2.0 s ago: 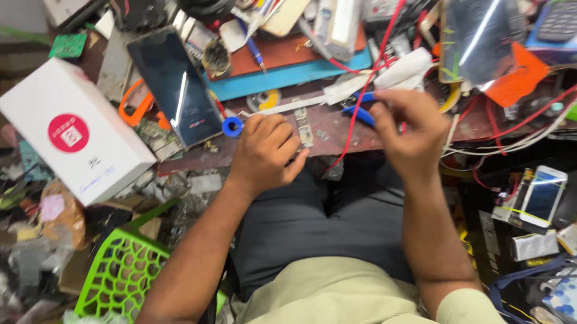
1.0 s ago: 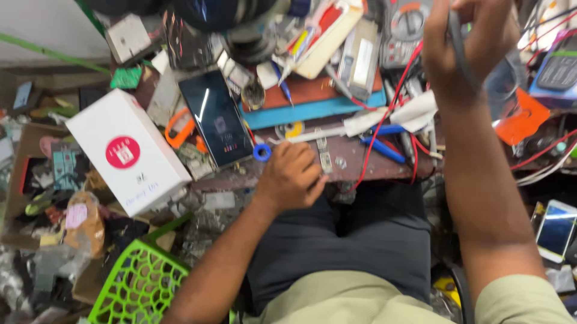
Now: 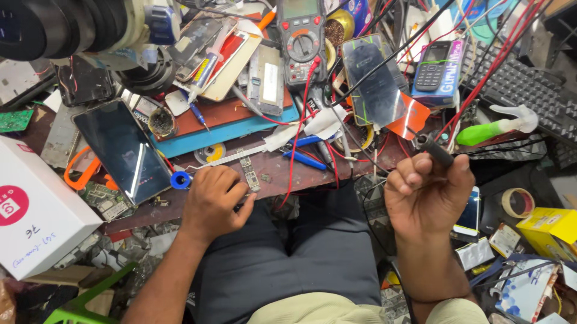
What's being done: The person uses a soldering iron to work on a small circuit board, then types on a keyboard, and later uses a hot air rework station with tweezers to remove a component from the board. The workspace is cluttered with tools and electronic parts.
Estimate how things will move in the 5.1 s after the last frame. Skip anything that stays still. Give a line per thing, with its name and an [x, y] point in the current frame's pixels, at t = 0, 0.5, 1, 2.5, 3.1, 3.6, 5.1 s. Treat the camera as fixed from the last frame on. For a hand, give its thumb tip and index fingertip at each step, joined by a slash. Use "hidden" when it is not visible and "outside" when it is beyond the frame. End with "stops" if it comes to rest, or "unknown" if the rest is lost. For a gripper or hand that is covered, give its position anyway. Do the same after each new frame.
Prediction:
black soldering iron: [435, 150] [384, 49] hidden [309, 200] [308, 198] [306, 197] [303, 195]
right hand: [470, 160]/[437, 163] [362, 39]/[360, 29] unknown

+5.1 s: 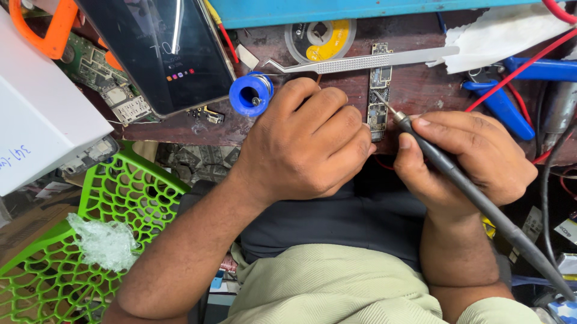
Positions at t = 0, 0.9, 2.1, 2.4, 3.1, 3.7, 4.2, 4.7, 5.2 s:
right hand: [405, 127]/[424, 121] [405, 130]/[427, 128] [412, 130]/[433, 129] [409, 132]/[429, 131] [406, 131]/[422, 125] [404, 129]/[424, 126] [402, 128]/[422, 125] [410, 126]/[429, 124] [410, 127]/[428, 127]

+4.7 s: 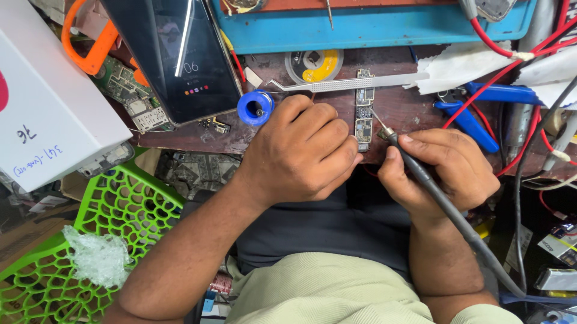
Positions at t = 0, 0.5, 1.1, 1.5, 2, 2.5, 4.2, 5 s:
left hand: [351, 154]/[348, 142] [350, 153]/[347, 142] [356, 155]/[348, 142] [357, 155]/[348, 139] [358, 155]/[349, 139] [358, 154]/[349, 139] [355, 164]/[348, 145] [416, 203]/[439, 179]

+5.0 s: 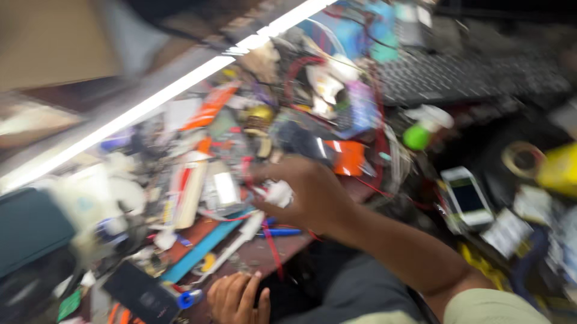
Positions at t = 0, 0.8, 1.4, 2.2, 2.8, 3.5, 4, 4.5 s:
left hand: [274, 281]/[263, 266] [476, 116]/[479, 74] [475, 122]/[480, 72] [428, 53]/[439, 39] [408, 48]/[419, 31] [437, 57]/[462, 21] [429, 94]/[454, 72] [270, 237]/[266, 218]
right hand: [255, 197]/[259, 176] [461, 91]/[463, 68] [449, 97]/[455, 72] [474, 29]/outside [474, 21]/outside [452, 68]/[454, 55] [440, 95]/[436, 71] unknown

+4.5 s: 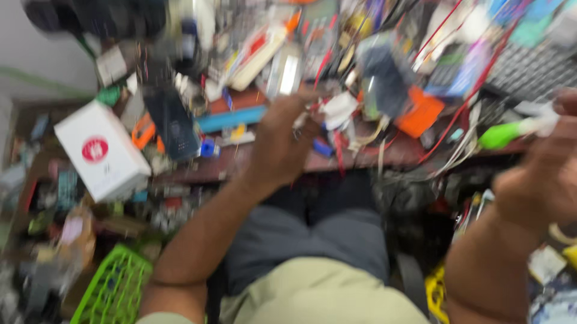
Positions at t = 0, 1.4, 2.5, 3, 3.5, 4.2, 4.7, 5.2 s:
small square metal shield cover: hidden [271, 156] [275, 159] [278, 174] [267, 168] [274, 167] [261, 148] [260, 148]
left hand: [318, 120]/[322, 104] [238, 173]/[247, 156] [246, 175]/[253, 160] [267, 176]/[260, 160] [269, 175]/[263, 160] [270, 174]/[261, 158] [251, 155]/[252, 143] [255, 153]/[253, 137]

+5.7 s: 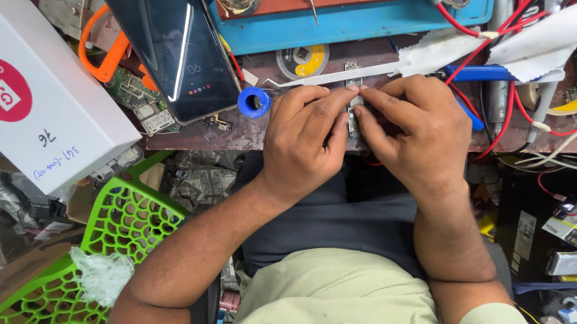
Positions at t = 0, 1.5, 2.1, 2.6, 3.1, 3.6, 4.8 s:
left hand: [344, 113]/[353, 85] [344, 118]/[359, 98] [347, 121]/[352, 100] [355, 129]/[353, 95] [357, 132]/[355, 96] [358, 129]/[356, 95] [351, 125]/[358, 102]
right hand: [362, 107]/[366, 93] [361, 120]/[360, 106] [367, 122]/[368, 112] [369, 111]/[373, 98] [369, 109]/[377, 100] [369, 108]/[378, 100] [371, 120]/[369, 108]

